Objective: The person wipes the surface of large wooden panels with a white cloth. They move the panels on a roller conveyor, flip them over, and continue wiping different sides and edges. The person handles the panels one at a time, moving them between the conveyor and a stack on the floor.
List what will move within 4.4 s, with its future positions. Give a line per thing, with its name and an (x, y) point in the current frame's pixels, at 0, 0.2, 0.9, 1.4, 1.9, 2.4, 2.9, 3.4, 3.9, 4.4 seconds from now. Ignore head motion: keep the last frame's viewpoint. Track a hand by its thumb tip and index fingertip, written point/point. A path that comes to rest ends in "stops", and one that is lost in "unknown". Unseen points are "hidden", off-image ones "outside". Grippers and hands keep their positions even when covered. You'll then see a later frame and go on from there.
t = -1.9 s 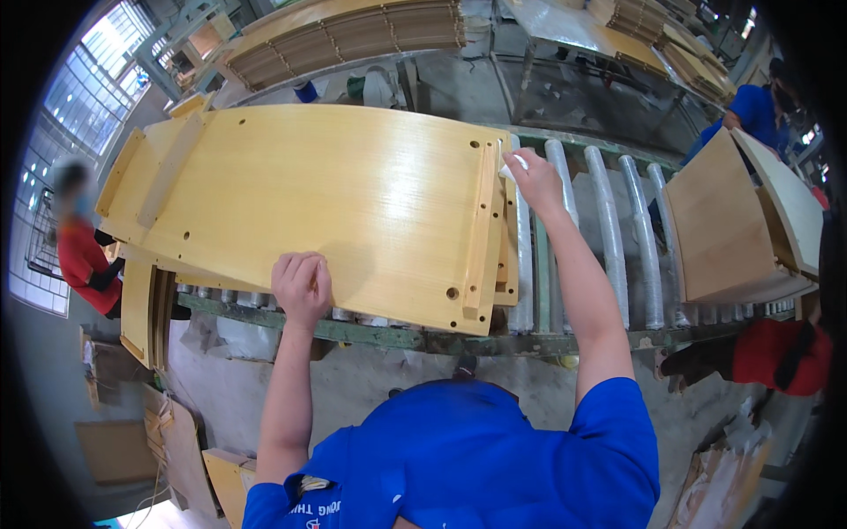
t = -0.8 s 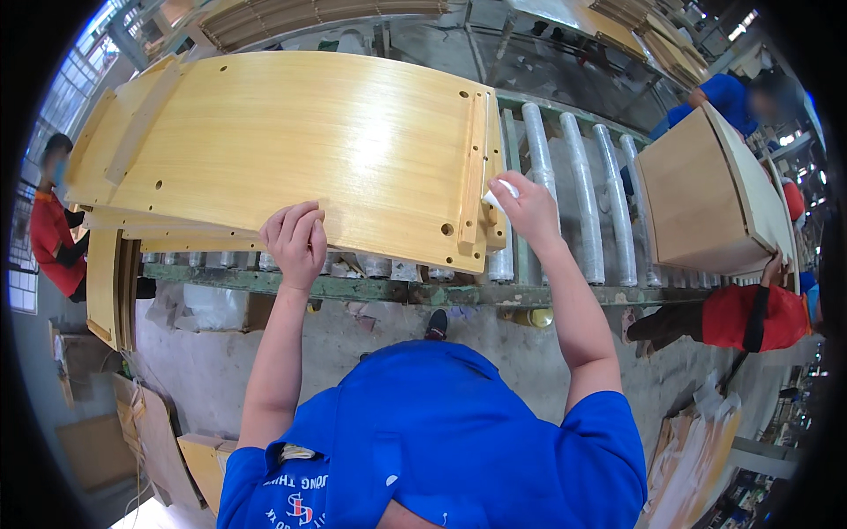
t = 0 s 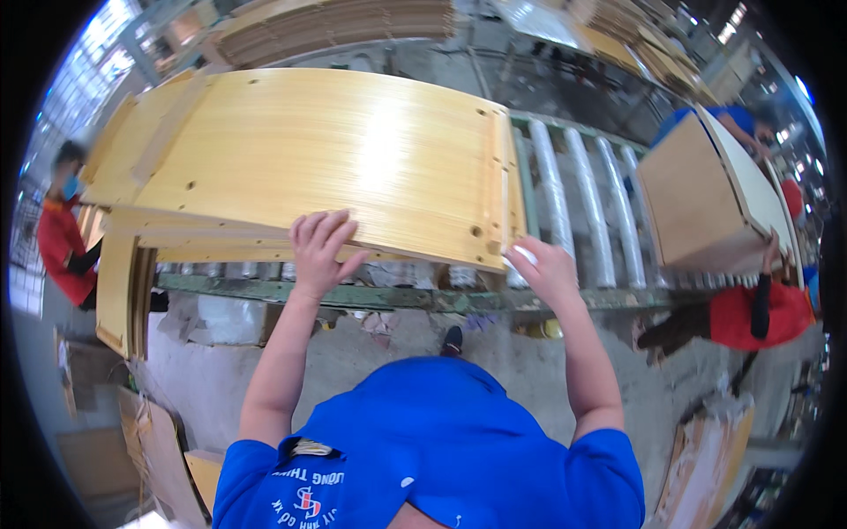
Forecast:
white glue squeeze bag: (521, 255) (548, 254) (431, 181) (223, 104) (213, 69) (194, 101) (162, 161) (179, 130) (177, 123) (162, 162)
left hand: (362, 247)/(353, 224) (363, 244)/(351, 218) (231, 227)/(222, 214) (141, 192)/(137, 183) (147, 195)/(149, 187) (146, 192)/(148, 185) (149, 197)/(150, 186) stops
right hand: (511, 253)/(518, 249) (569, 241)/(541, 235) (449, 162)/(415, 161) (222, 86)/(220, 91) (205, 68)/(221, 66) (187, 103)/(204, 100) (158, 163)/(171, 159) (176, 120)/(182, 123) (168, 128)/(184, 119) (157, 162)/(168, 158)

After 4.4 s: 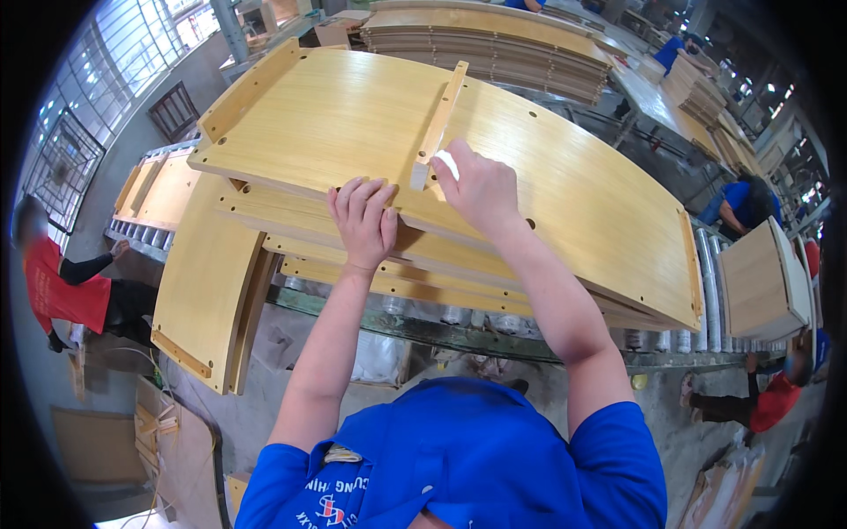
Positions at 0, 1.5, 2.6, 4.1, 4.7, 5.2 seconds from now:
white glue squeeze bag: (443, 165) (482, 83) (467, 173) (616, 143) (209, 81) (193, 149)
left hand: (394, 206)/(393, 187) (397, 215)/(394, 195) (398, 207)/(395, 189) (410, 225)/(412, 201) (331, 203)/(329, 187) (324, 204)/(328, 191)
right hand: (436, 162)/(456, 163) (473, 74)/(484, 79) (459, 165)/(463, 167) (632, 150)/(603, 133) (197, 72)/(200, 81) (188, 158)/(193, 150)

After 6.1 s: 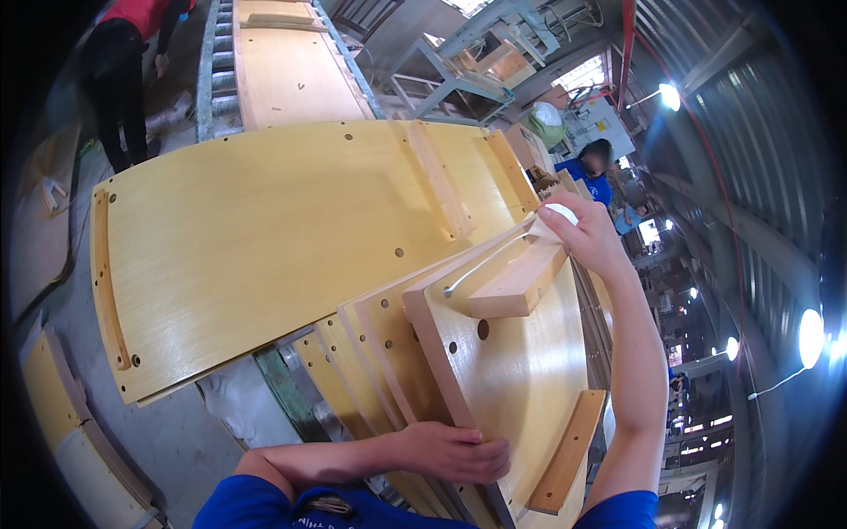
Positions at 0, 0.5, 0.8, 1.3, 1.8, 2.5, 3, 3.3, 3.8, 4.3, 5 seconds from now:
white glue squeeze bag: (552, 221) (551, 219) (571, 208) (571, 200) (574, 211) (575, 217) (596, 211) (588, 269) (488, 292) (491, 327) (529, 440)
left hand: (481, 457)/(505, 460) (482, 456)/(500, 459) (478, 464)/(504, 464) (480, 462)/(502, 463) (480, 460)/(505, 462) (482, 461)/(504, 464) (480, 468)/(501, 468) (473, 454)/(499, 457) (439, 462)/(445, 456) (442, 453)/(446, 447) (439, 449)/(444, 442)
right hand: (545, 212)/(545, 210) (545, 211)/(549, 208) (562, 199)/(568, 198) (561, 192)/(567, 194) (568, 191)/(565, 196) (565, 205)/(572, 210) (588, 203)/(598, 205) (597, 252)/(583, 235) (469, 291)/(479, 271) (479, 327)/(486, 306) (519, 439)/(525, 425)

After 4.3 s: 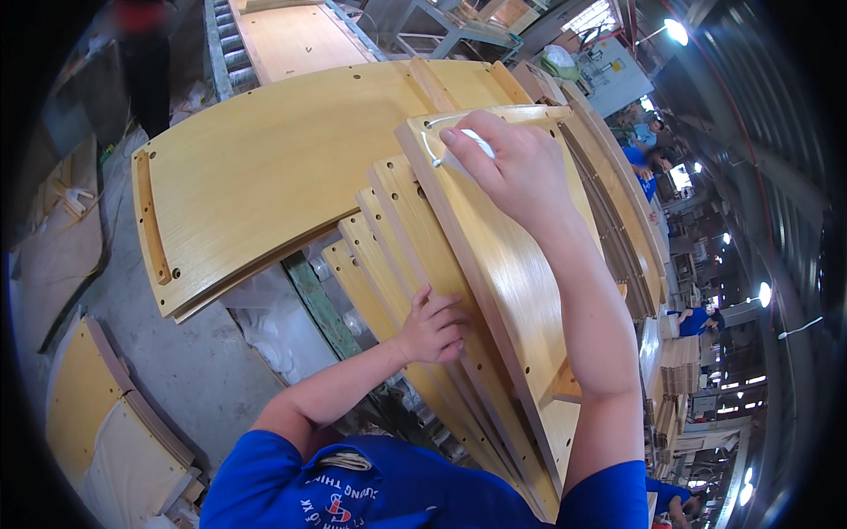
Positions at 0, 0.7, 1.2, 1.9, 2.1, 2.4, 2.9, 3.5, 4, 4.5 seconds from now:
white glue squeeze bag: (466, 148) (531, 277) (556, 375) (562, 415) (568, 434) (568, 454) (563, 467) (571, 494) (567, 502) (571, 516)
left hand: (463, 337)/(466, 331) (458, 332)/(463, 325) (453, 331)/(459, 320) (444, 325)/(450, 315) (443, 324)/(452, 320) (479, 389)/(481, 389) (497, 429)/(502, 424) (499, 421)/(502, 420) (497, 409)/(498, 405) (486, 388)/(492, 378)
right hand: (450, 138)/(463, 139) (518, 267)/(526, 264) (549, 363)/(553, 365) (561, 406)/(563, 407) (568, 425)/(568, 426) (575, 447)/(572, 447) (570, 460)/(565, 462) (580, 490)/(574, 490) (576, 499)/(570, 500) (580, 513)/(574, 513)

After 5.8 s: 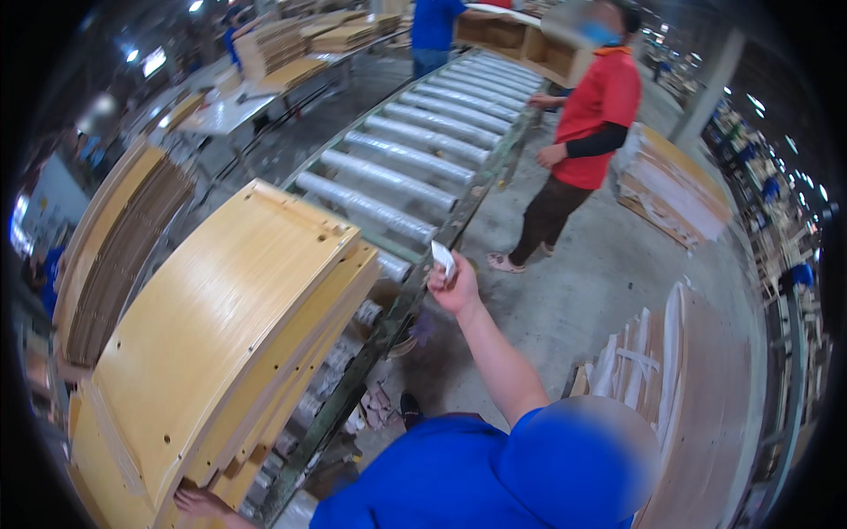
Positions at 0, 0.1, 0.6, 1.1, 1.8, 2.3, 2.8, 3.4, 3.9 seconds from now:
white glue squeeze bag: (443, 259) (489, 280) (651, 306) (699, 309) (720, 291) (706, 230) (700, 200) (681, 177) (666, 171)
left hand: (176, 485)/(164, 482) (186, 472)/(173, 470) (496, 388)/(494, 384) (553, 327)/(547, 325) (645, 254)/(637, 254) (641, 190)/(635, 193) (656, 168)/(653, 171) (647, 135)/(645, 136) (647, 135)/(644, 133)
right hand: (454, 250)/(442, 256) (497, 275)/(485, 270) (658, 303)/(651, 290) (703, 307)/(700, 296) (725, 294)/(722, 281) (709, 232)/(708, 225) (701, 200)/(700, 195) (682, 177)/(680, 174) (668, 170)/(663, 171)

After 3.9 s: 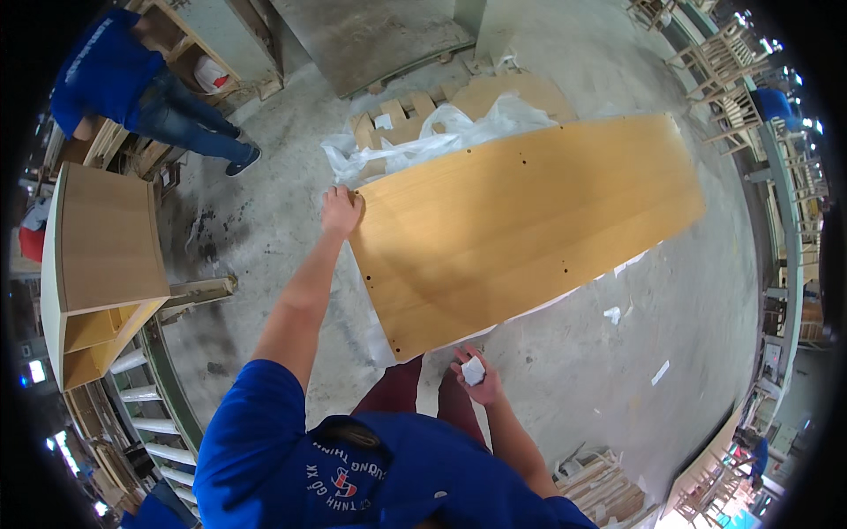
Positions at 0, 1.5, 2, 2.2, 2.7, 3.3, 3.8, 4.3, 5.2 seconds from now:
white glue squeeze bag: (472, 372) (488, 402) (495, 415) (494, 411) (468, 390) (503, 340) (462, 293) (424, 337) (416, 346)
flat wooden panel with drilled holes: (529, 225) (537, 246) (547, 257) (542, 253) (533, 247) (531, 231) (506, 219) stops
white foam wrapping sheet: hidden (392, 199) (418, 197) (372, 142) (346, 95) (346, 95) hidden hidden hidden
left hand: (359, 196)/(347, 188) (360, 258)/(366, 258) (345, 225)/(340, 217) (259, 115)/(251, 108) (336, 187)/(333, 165) (367, 353)/(364, 350) (390, 390)/(391, 389) (461, 456)/(463, 453) (489, 448)/(490, 444)
right hand: (479, 356)/(467, 343) (485, 375)/(473, 384) (493, 389)/(482, 393) (492, 385)/(482, 390) (463, 369)/(454, 372) (506, 319)/(484, 329) (460, 281)/(445, 288) (416, 333)/(411, 329) (408, 347)/(409, 337)

